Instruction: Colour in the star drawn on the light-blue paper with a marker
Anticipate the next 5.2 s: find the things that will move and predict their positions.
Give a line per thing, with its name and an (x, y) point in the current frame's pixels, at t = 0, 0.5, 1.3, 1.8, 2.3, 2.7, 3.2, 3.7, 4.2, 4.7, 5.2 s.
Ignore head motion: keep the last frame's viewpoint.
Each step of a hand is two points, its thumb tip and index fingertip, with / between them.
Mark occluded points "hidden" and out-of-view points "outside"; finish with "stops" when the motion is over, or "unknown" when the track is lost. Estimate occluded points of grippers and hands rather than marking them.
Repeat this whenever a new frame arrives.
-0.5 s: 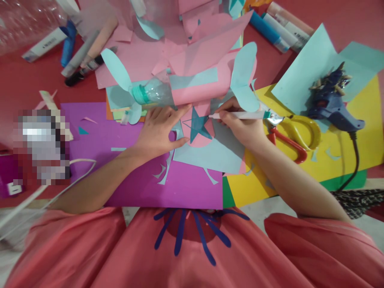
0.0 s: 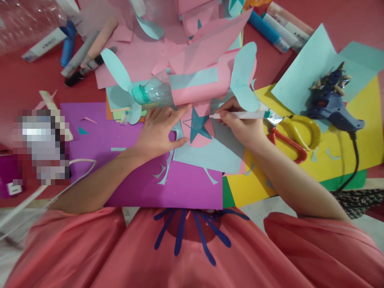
white marker with teal end: (240, 115) (240, 115) (236, 122) (230, 121) (215, 122) (213, 123) (211, 122) (213, 121) (213, 122) (215, 120) (216, 120)
right hand: (220, 115)/(219, 120) (220, 114)/(221, 120) (212, 122)/(213, 126) (206, 123)/(206, 121) (192, 122)/(197, 123) (192, 124)/(195, 125) (194, 124)/(194, 125) (194, 122)/(196, 125) (195, 122)/(197, 126) (195, 120)/(198, 124) (197, 120)/(200, 124)

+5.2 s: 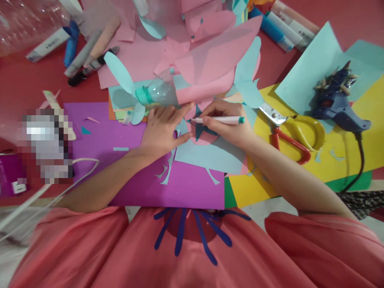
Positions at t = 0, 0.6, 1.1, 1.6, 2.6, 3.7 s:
right hand: (200, 120)/(202, 123) (200, 121)/(204, 125) (201, 120)/(206, 124) (201, 117)/(206, 122) (204, 121)/(210, 126) (205, 115)/(211, 122)

